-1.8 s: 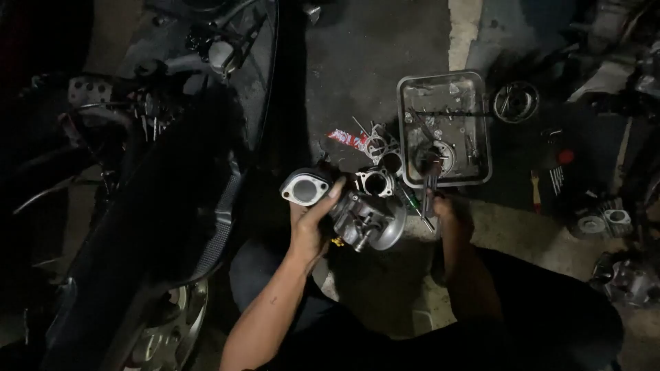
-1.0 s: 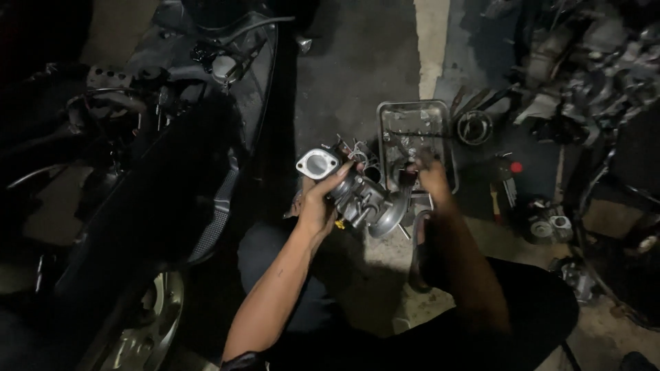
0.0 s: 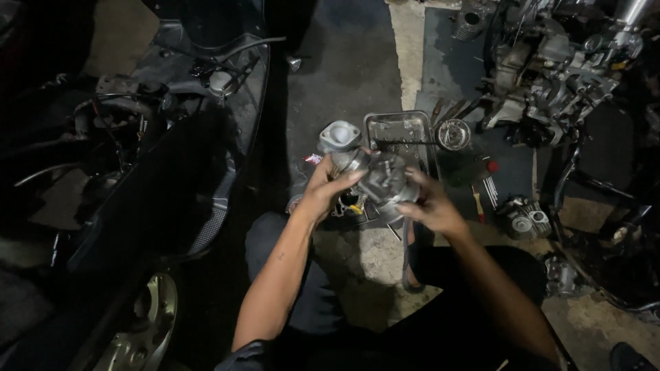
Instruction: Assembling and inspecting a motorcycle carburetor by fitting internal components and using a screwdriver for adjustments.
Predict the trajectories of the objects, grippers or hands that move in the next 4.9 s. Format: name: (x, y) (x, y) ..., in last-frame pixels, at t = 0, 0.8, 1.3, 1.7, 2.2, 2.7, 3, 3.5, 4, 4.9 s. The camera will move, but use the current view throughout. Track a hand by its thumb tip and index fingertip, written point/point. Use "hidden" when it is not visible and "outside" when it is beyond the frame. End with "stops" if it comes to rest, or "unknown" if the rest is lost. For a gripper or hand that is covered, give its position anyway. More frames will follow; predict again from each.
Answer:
silver carburetor with intake manifold: (371, 173) (375, 175) (353, 181) (366, 194) (367, 199) (367, 200) (365, 203) (365, 207) stops
L-shaped hex key: hidden hidden (399, 176) (391, 187) (386, 188) (386, 190) (389, 195) (392, 196) (395, 208) (397, 217)
left hand: (363, 174)/(359, 155) (355, 165)/(359, 149) (348, 155)/(356, 147) (372, 169)/(370, 160) (376, 172)/(377, 169) (374, 175)/(373, 173) (378, 181)/(376, 174) (378, 186)/(380, 179) (378, 189)/(382, 182) (380, 193)/(382, 186)
right hand: (388, 205)/(395, 166) (391, 209)/(404, 169) (417, 174)/(417, 164) (403, 188)/(396, 186) (398, 192)/(390, 189) (401, 198)/(388, 192) (401, 201)/(392, 197) (404, 202)/(390, 191) (408, 210)/(389, 201) (403, 220)/(386, 211)

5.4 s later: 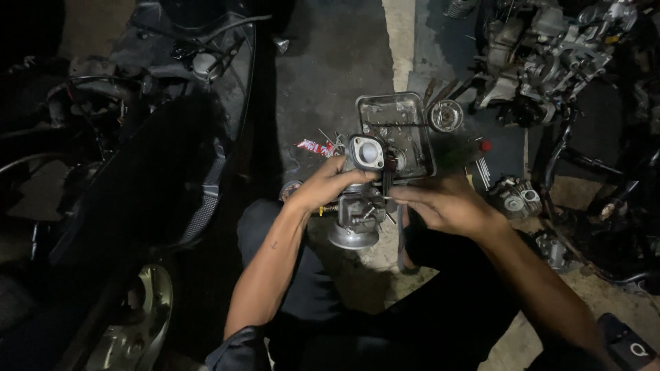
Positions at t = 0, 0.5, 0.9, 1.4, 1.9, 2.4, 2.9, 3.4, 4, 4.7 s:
silver carburetor with intake manifold: (359, 198) (359, 201) (363, 203) (365, 200) (372, 215) (374, 235) (366, 183) (340, 157) stops
L-shaped hex key: (391, 198) (390, 198) (393, 200) (388, 195) hidden hidden hidden (378, 177) (370, 175) (367, 174)
left hand: (376, 176)/(380, 170) (373, 177)/(378, 177) (377, 180)/(386, 183) (377, 176)/(382, 170) (387, 189)/(392, 190) (403, 217)/(404, 224) (359, 153)/(365, 153) (322, 136)/(311, 135) (327, 145)/(312, 142) (324, 141)/(308, 135)
right hand: (397, 199)/(377, 191) (423, 204)/(402, 202) (427, 199)/(406, 201) (396, 196)/(403, 192) (405, 212)/(401, 203) (400, 245)/(418, 230) (445, 170)/(446, 173) (381, 182)/(379, 177) (371, 182)/(371, 182) (372, 177)/(369, 181)

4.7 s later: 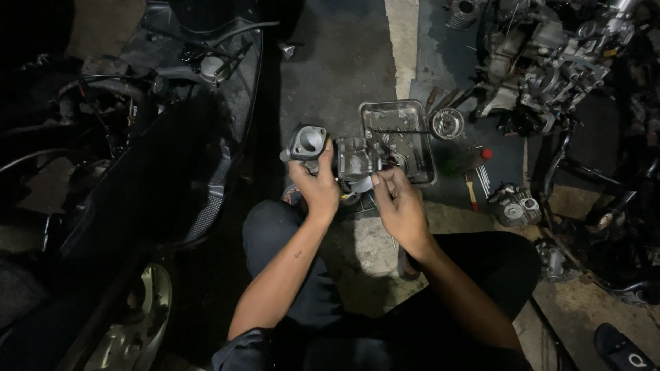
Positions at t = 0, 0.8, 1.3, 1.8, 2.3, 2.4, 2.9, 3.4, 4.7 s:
silver carburetor with intake manifold: (346, 162) (347, 161) (344, 161) (346, 161) (344, 161) (345, 161) (353, 169) (360, 171) (360, 171)
L-shaped hex key: (373, 177) (372, 177) (371, 176) (371, 179) (371, 178) (372, 178) (382, 191) (387, 194) (408, 176)
left hand: (332, 144)/(316, 137) (330, 143)/(316, 139) (331, 140)/(315, 135) (335, 143)/(320, 138) (332, 141)/(317, 137) (331, 141)/(319, 137) (342, 144)/(341, 156) (349, 144)/(346, 142) (348, 138)/(347, 144)
right hand: (378, 181)/(375, 184) (375, 180)/(370, 182) (374, 178)/(367, 178) (374, 184)/(366, 179) (378, 185)/(370, 178) (377, 184)/(371, 179) (389, 193)/(384, 192) (393, 194)/(395, 193) (434, 157)/(416, 176)

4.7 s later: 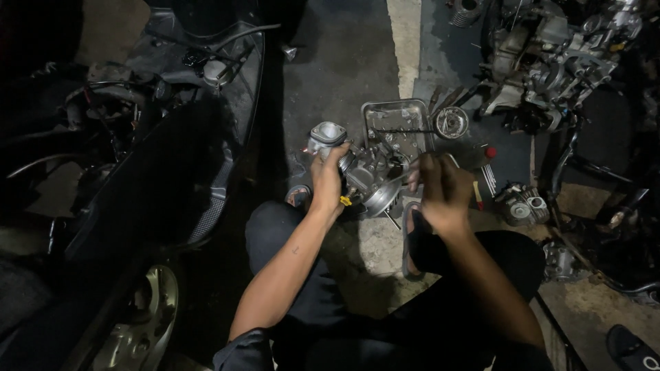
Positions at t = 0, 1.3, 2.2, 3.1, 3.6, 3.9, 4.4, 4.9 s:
silver carburetor with intake manifold: (359, 172) (359, 170) (364, 171) (370, 175) (372, 175) (373, 175) stops
L-shaped hex key: (406, 176) (411, 171) (416, 168) (416, 173) (413, 176) (415, 171) stops
left hand: (346, 139)/(346, 146) (347, 142)/(342, 146) (354, 140)/(349, 144) (358, 144)/(356, 154) (359, 145)/(353, 153) (362, 144)/(360, 148) (377, 146)/(365, 148) (369, 146)/(362, 150)
right hand: (432, 157)/(415, 177) (431, 156)/(413, 170) (438, 155)/(439, 144) (462, 143)/(449, 132) (456, 144)/(438, 170) (472, 140)/(435, 144) (463, 130)/(460, 125) (465, 135)/(449, 157)

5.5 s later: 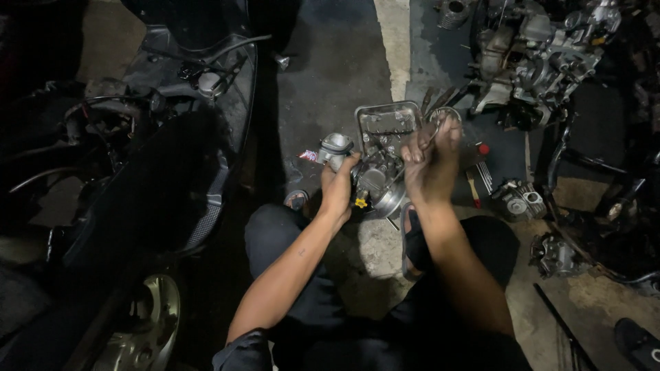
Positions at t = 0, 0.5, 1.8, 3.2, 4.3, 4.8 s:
silver carburetor with intake manifold: (368, 175) (367, 174) (361, 170) (358, 169) (353, 167) (345, 167)
L-shaped hex key: (410, 163) (406, 165) (397, 159) (392, 158) (391, 139) (373, 156)
left hand: (357, 151)/(352, 155) (355, 147)/(350, 153) (347, 147)/(345, 153) (344, 145)/(342, 150) (338, 143)/(336, 150) (330, 141)/(328, 150)
right hand: (453, 125)/(441, 115) (455, 125)/(433, 135) (392, 137)/(401, 121) (390, 149)/(398, 136) (408, 141)/(400, 135) (369, 170)/(372, 166)

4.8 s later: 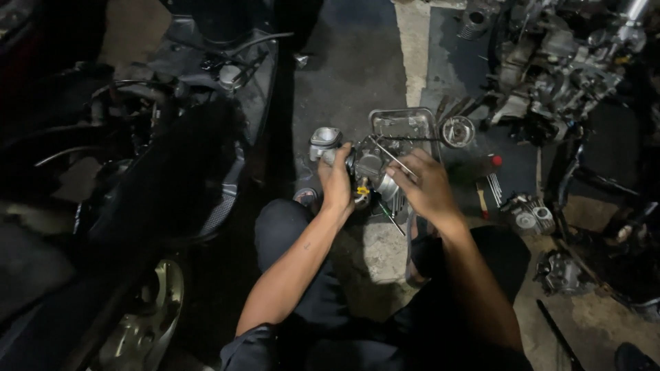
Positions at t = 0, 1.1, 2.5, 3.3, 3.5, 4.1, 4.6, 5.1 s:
silver carburetor with intake manifold: (363, 166) (349, 164) (352, 162) (369, 159) stops
L-shaped hex key: (393, 158) (233, 162) (435, 87) (404, 133) (399, 135) (399, 137) (407, 131) (401, 132)
left hand: (351, 140)/(348, 148) (329, 144)/(319, 152) (348, 128)/(336, 132) (363, 132)/(355, 127) (363, 133)/(352, 130) (367, 133)/(354, 130) (367, 136)/(355, 133) (362, 138)/(346, 134)
right hand: (387, 171)/(390, 167) (234, 176)/(240, 174) (420, 89)/(418, 94) (415, 124)/(400, 133) (408, 129)/(400, 141) (402, 135)/(393, 140) (400, 129)/(446, 103) (433, 121)/(422, 116)

